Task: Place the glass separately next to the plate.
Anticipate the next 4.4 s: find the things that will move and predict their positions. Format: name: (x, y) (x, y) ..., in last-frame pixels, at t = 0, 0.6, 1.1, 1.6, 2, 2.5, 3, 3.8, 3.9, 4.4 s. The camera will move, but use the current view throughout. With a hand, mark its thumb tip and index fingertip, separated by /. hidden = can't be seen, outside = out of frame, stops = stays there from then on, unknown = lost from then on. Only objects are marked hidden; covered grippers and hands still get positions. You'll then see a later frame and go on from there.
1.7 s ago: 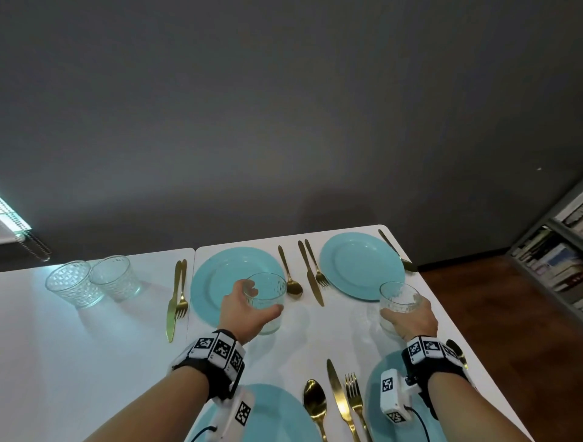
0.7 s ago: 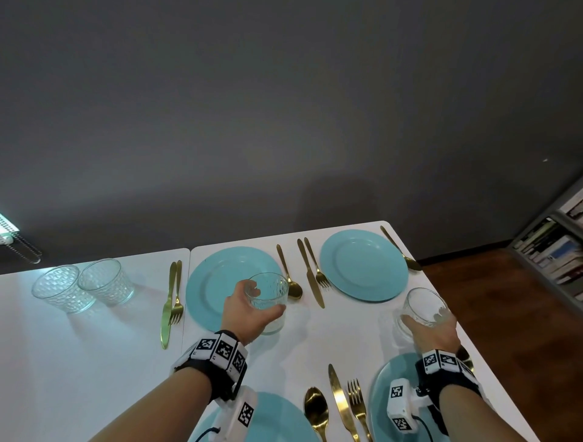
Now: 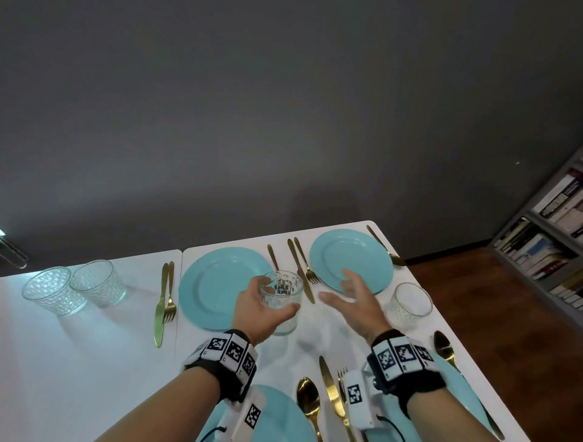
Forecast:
clear textured glass: (281, 297) (302, 307) (342, 321) (339, 324) stops
left hand: (296, 304)/(270, 279) (323, 340)/(288, 289) (294, 327)/(274, 298) (281, 328)/(268, 306) (276, 327)/(267, 309) (273, 328)/(265, 311) (278, 326)/(268, 310) (84, 331)/(68, 328) (67, 330)/(44, 328) (78, 301)/(47, 290)
right hand: (318, 291)/(344, 266) (290, 332)/(299, 296) (325, 336)/(348, 307) (323, 339)/(348, 314) (323, 344)/(350, 317) (325, 347)/(352, 320) (334, 353)/(379, 302) (177, 376)/(211, 331) (153, 379)/(190, 333) (138, 391)/(173, 350)

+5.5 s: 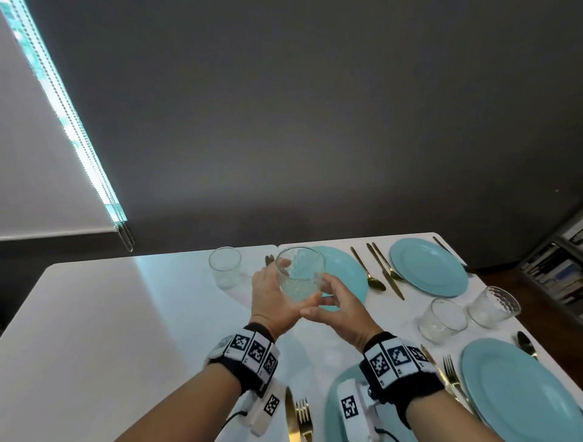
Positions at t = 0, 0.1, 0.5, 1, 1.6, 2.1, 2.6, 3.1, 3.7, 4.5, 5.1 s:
clear textured glass: (300, 273) (328, 280) (402, 315) (397, 324) (393, 322) (395, 324) (399, 322) stops
clear textured glass: (225, 266) (225, 266) (225, 266) (225, 266) (225, 266) (225, 266) (225, 266) (225, 266) (225, 265) (319, 289) (330, 335)
left hand: (320, 293)/(293, 268) (349, 301)/(315, 272) (422, 349)/(378, 292) (362, 328)/(334, 309) (341, 325)/(320, 315) (336, 327)/(317, 317) (313, 308)/(296, 300) (236, 285)/(205, 284) (240, 275)/(210, 265) (332, 310)/(300, 282) (298, 350)/(280, 321)
right hand: (298, 311)/(312, 273) (320, 318)/(331, 277) (384, 338)/(393, 308) (386, 343)/(400, 319) (381, 342)/(395, 318) (386, 351)/(402, 320) (399, 328)/(418, 283) (338, 318)/(340, 281) (310, 320)/(316, 291) (307, 315)/(318, 295) (320, 362)/(330, 327)

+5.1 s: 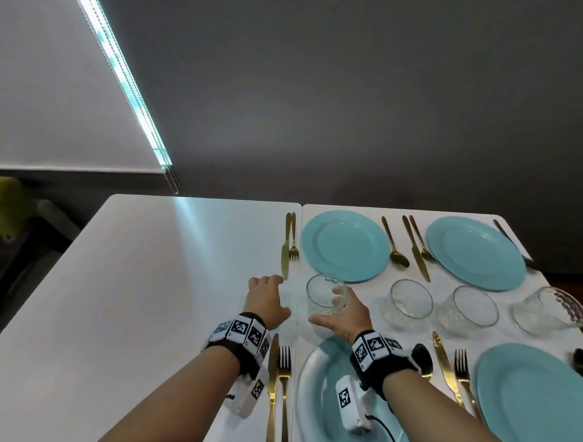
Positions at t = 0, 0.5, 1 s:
left hand: (290, 303)/(281, 274) (272, 302)/(264, 284) (261, 315)/(253, 297)

